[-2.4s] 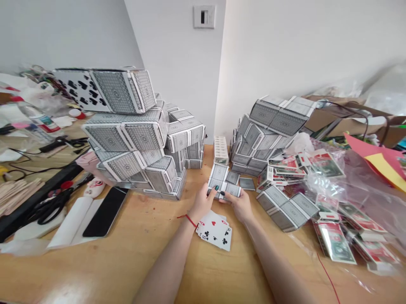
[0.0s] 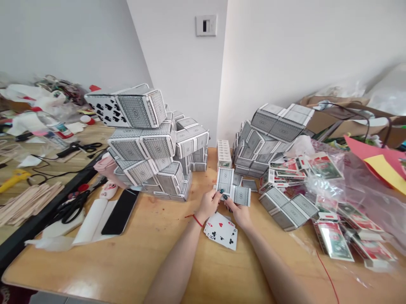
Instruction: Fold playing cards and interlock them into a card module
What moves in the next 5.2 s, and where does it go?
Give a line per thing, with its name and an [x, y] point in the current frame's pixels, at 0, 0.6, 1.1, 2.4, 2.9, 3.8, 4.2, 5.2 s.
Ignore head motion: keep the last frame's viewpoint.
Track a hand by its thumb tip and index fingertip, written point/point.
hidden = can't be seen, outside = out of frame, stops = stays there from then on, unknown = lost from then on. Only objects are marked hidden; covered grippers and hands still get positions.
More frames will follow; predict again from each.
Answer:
grey folded-card module: [232, 187] [216, 183] [209, 180] [213, 185] [212, 184] [213, 186] stops
black clubs number card: hidden hidden [222, 195] [239, 190] [237, 192] [238, 195] [237, 196] [236, 200]
left hand: [221, 192]/[218, 201] [210, 187]/[209, 189] [208, 185]/[208, 178] [213, 189]/[210, 179] [212, 189]/[209, 180] [214, 191]/[210, 181] stops
right hand: [227, 198]/[226, 206] [225, 200]/[222, 198] [235, 201]/[226, 196] [247, 194]/[251, 194] [241, 196]/[243, 195] [242, 200]/[244, 200] unknown

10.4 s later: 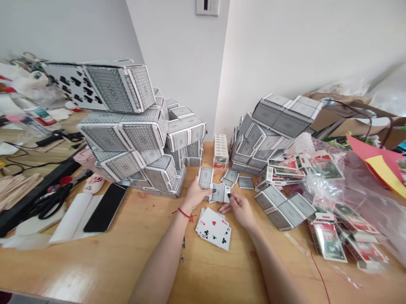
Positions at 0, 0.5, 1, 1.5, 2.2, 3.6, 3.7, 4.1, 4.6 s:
left hand: [213, 191]/[207, 179] [216, 189]/[209, 178] [217, 189]/[210, 178] [219, 191]/[213, 180] [218, 192]/[213, 180] [207, 182]/[209, 177] [209, 184]/[209, 177] [205, 181]/[207, 178] [206, 182]/[205, 171]
right hand: [228, 196]/[224, 198] [229, 193]/[228, 186] [235, 189]/[227, 191] [232, 189]/[220, 186] [230, 191]/[223, 204] [221, 196]/[228, 186] [222, 197]/[228, 186] [233, 191]/[232, 193] [241, 189]/[241, 190]

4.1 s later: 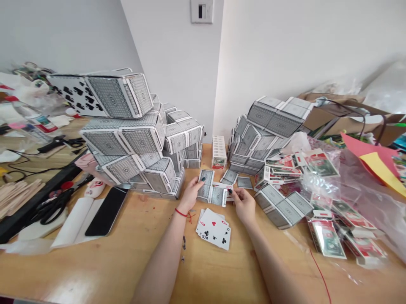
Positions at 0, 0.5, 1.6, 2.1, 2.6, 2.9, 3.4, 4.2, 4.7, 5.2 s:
grey folded-card module: [211, 190] [212, 192] [214, 196] [216, 198] [218, 200] [217, 199] [220, 204] [220, 206] [217, 207] [218, 209]
colorful face card: [225, 187] [229, 188] [227, 189] [227, 190] [228, 191] [227, 191] [229, 193] [228, 194] stops
left hand: [204, 182]/[206, 179] [206, 183]/[204, 173] [208, 186]/[208, 174] [210, 188]/[211, 176] [213, 190]/[215, 178] [214, 190]/[215, 177] [210, 189]/[213, 186] [210, 187]/[213, 186] [216, 192]/[216, 189] [218, 190]/[218, 190]
right hand: [232, 191]/[231, 194] [239, 189]/[240, 190] [235, 190]/[232, 192] [233, 190]/[233, 197] [230, 192]/[228, 197] [230, 192]/[226, 193] [232, 193]/[227, 191] [229, 194]/[225, 197] stops

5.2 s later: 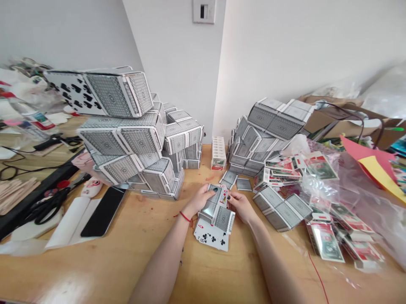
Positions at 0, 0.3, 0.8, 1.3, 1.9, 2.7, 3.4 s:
grey folded-card module: [217, 210] [218, 212] [218, 212] [218, 213] [217, 214] [218, 192] [211, 181]
left hand: [217, 192]/[217, 191] [219, 192]/[220, 192] [224, 206]/[222, 191] [221, 207]/[222, 192] [220, 206]/[222, 195] [210, 185]/[209, 180] [203, 183]/[200, 175]
right hand: [227, 197]/[225, 201] [222, 198]/[225, 201] [221, 196]/[222, 200] [222, 198]/[221, 200] [220, 196]/[226, 202] [227, 197]/[224, 198] [223, 197]/[222, 190]

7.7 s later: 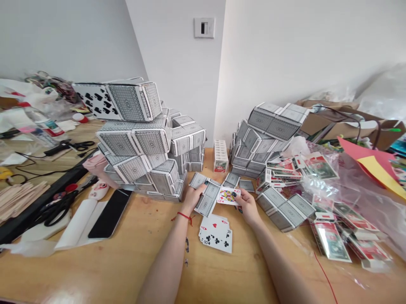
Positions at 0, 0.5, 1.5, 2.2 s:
colorful face card: [229, 196] [228, 194] [224, 204] [221, 206]
left hand: [206, 185]/[207, 182] [204, 182]/[206, 179] [197, 178]/[200, 172] [194, 173]/[198, 175]
right hand: [234, 195]/[235, 196] [234, 193]/[234, 196] [229, 206]/[226, 204] [223, 206]/[220, 207]

